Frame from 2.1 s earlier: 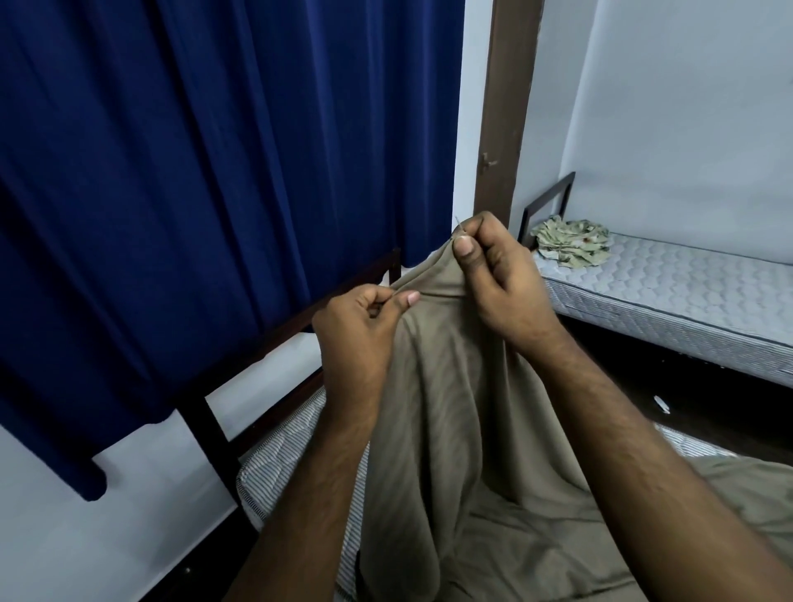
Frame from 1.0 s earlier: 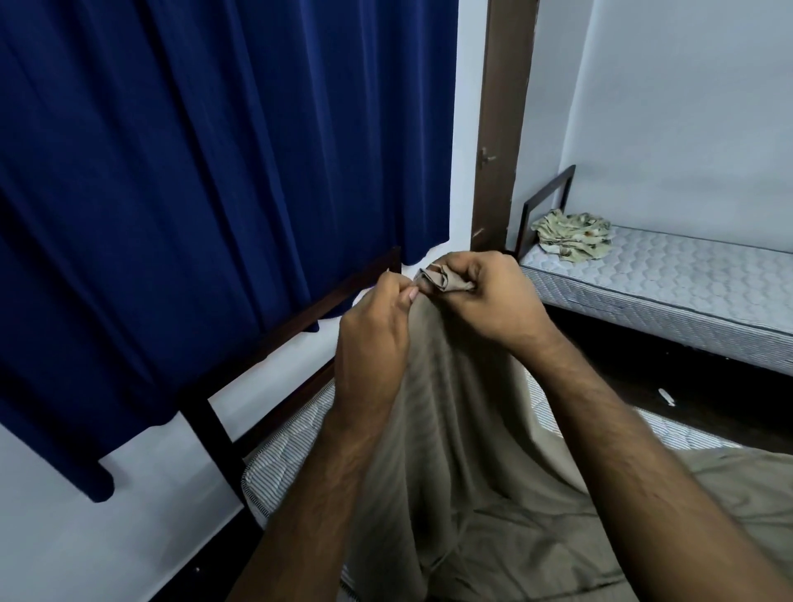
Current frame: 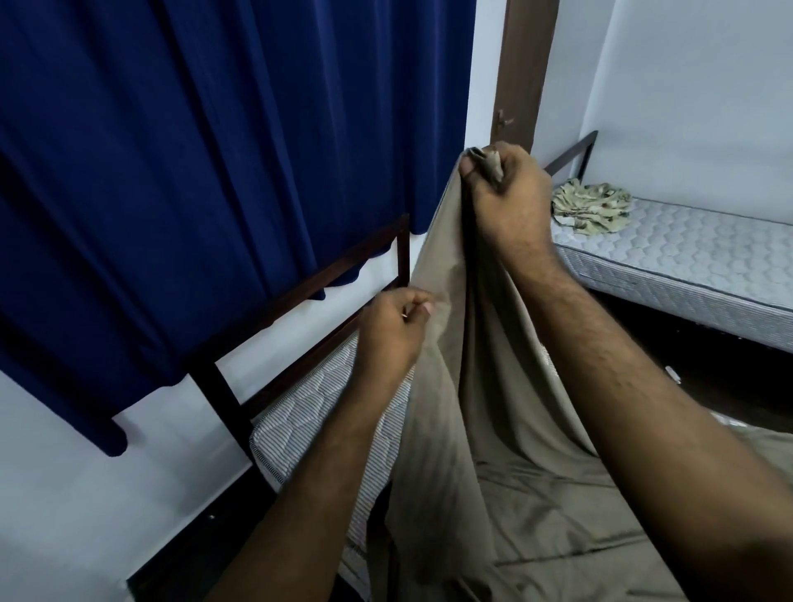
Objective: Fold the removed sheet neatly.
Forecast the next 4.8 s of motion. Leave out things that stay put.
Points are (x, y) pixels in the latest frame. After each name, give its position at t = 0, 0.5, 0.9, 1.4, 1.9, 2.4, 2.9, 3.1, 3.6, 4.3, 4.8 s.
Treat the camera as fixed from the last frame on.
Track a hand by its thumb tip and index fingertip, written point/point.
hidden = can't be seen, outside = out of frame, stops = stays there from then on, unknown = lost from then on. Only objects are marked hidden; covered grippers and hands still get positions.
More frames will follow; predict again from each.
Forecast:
khaki bed sheet: (502, 459) (469, 480) (472, 466) (500, 465) (499, 472) (520, 471) (482, 454) (479, 454) (514, 485) (498, 516) (479, 516)
left hand: (428, 303)/(437, 299) (396, 247)/(408, 250) (406, 224)/(414, 211) (481, 322)/(458, 300) (498, 364)/(499, 305) (481, 400)/(454, 370) (364, 341)/(344, 342) (376, 350)/(347, 352) (398, 328)/(410, 342) (363, 327)/(373, 327) (382, 350)/(356, 341)
right hand: (466, 160)/(473, 182) (402, 336)/(424, 294) (432, 280)/(430, 286) (481, 221)/(464, 223) (475, 222)/(473, 234) (520, 205)/(514, 210) (502, 224)/(500, 228) (496, 223)/(492, 226) (456, 276)/(477, 298) (412, 305)/(429, 325) (393, 356)/(395, 337)

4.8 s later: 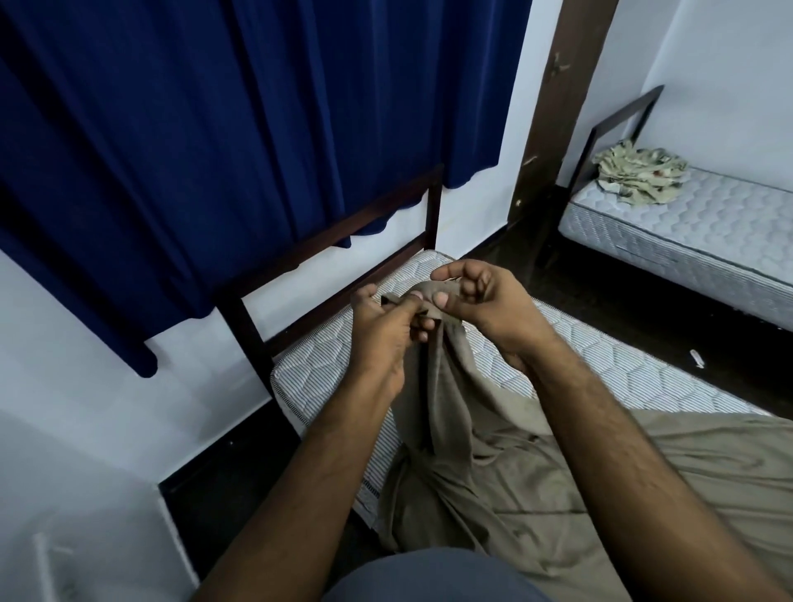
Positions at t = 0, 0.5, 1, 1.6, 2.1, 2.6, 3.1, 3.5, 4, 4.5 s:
khaki bed sheet: (502, 465) (512, 474) (513, 470) (523, 445) (573, 339) (520, 285) (546, 351) (504, 325) (467, 314) (448, 341)
left hand: (417, 296)/(390, 285) (421, 294)/(409, 284) (431, 294)/(429, 288) (513, 287)/(488, 287) (558, 209)/(550, 216) (418, 167)/(374, 179) (565, 298)/(502, 303) (385, 231)/(353, 221) (233, 58)/(222, 93) (311, 142)/(273, 172)
right hand: (430, 302)/(433, 284) (447, 289)/(441, 282) (452, 313)/(450, 286) (498, 178)/(488, 179) outside outside (536, 4)/(523, 24) (555, 39)/(543, 55) (520, 25)/(509, 44) (483, 171)/(498, 152)

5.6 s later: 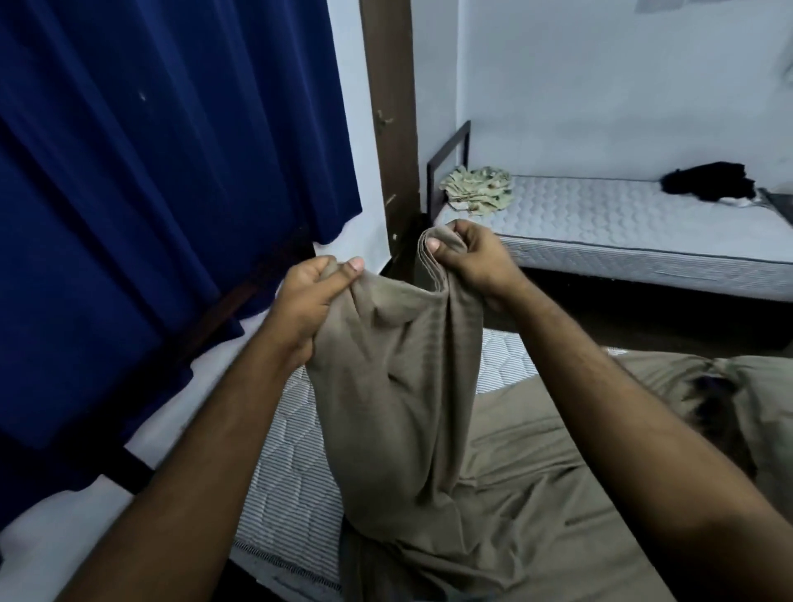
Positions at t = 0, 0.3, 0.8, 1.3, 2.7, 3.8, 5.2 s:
khaki bed sheet: (452, 472) (470, 485) (436, 487) (490, 446) (415, 475) (560, 502) (778, 593)
left hand: (364, 263)/(335, 290) (449, 304)/(431, 280) (369, 257)/(372, 270) (299, 249)/(307, 255) (260, 268)/(277, 285) (524, 375)/(552, 396) (780, 470)/outside
right hand: (428, 246)/(438, 251) (392, 281)/(401, 266) (403, 337)/(414, 331) (363, 400)/(355, 404) (362, 369)/(383, 341) (528, 435)/(571, 380) outside

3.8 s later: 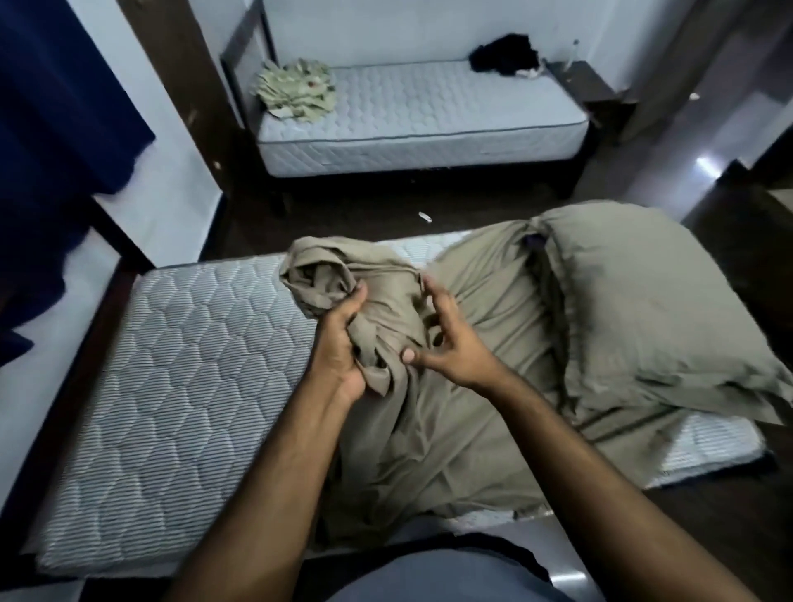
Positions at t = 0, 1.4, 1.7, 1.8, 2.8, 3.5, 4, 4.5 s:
khaki bed sheet: (434, 391) (585, 383) (631, 384) (637, 379) (616, 340) (636, 387) (496, 427) (475, 400)
stacked pair of khaki pillows: (650, 304) (650, 304) (650, 304) (650, 304) (631, 269) (532, 246) (255, 361) (290, 391)
left hand: (375, 288)/(408, 298) (578, 295)/(600, 292) (630, 308)/(640, 308) (643, 307)/(638, 308) (670, 335)/(647, 320) (486, 331)/(480, 279) (374, 429)/(326, 393) (356, 373)/(349, 350)
right hand: (393, 344)/(421, 277) (652, 321)/(637, 273) (724, 323)/(716, 343) (734, 331)/(715, 352) (701, 318)/(686, 337) (506, 231)/(520, 202) (315, 317)/(288, 289) (347, 272)/(348, 264)

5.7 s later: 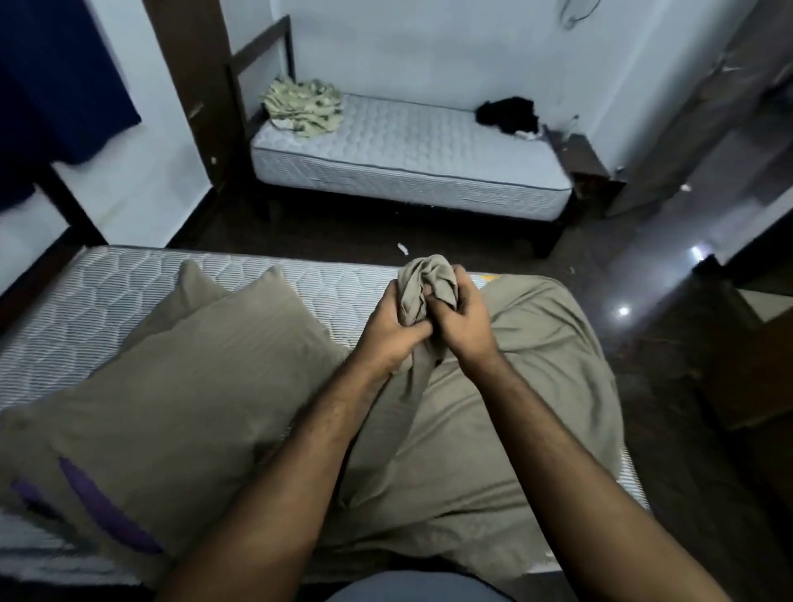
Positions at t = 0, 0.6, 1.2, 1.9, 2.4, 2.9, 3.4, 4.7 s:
khaki bed sheet: (471, 422) (659, 471) (729, 417) (729, 385) outside outside (785, 373) outside
left hand: (431, 328)/(421, 284) (682, 341)/(695, 314) (776, 338)/(761, 318) (678, 320)/(678, 318) outside outside outside outside
right hand: (425, 287)/(430, 286) (704, 358)/(710, 318) outside (763, 281)/(744, 275) (759, 303)/(751, 295) outside (789, 382)/(758, 372) outside

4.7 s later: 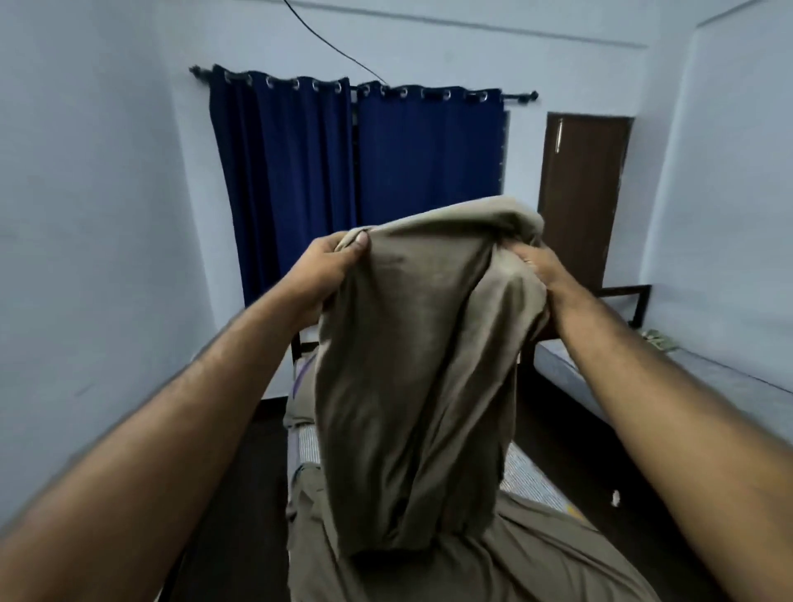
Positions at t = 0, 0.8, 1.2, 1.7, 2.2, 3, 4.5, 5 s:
khaki bed sheet: (428, 434) (411, 468) (428, 464) (414, 475) (430, 468) (412, 515) (389, 571) (407, 578)
left hand: (366, 233)/(379, 241) (376, 279)/(377, 270) (393, 273)/(394, 273) (396, 269)/(380, 282) (389, 302)/(386, 277) (290, 404)/(290, 409) (360, 467)/(352, 462) (356, 438)/(354, 421)
right hand: (491, 250)/(485, 246) (494, 287)/(479, 280) (461, 282)/(458, 284) (503, 271)/(491, 295) (499, 300)/(495, 295) (463, 430)/(465, 404) (355, 474)/(365, 455) (366, 509)/(353, 506)

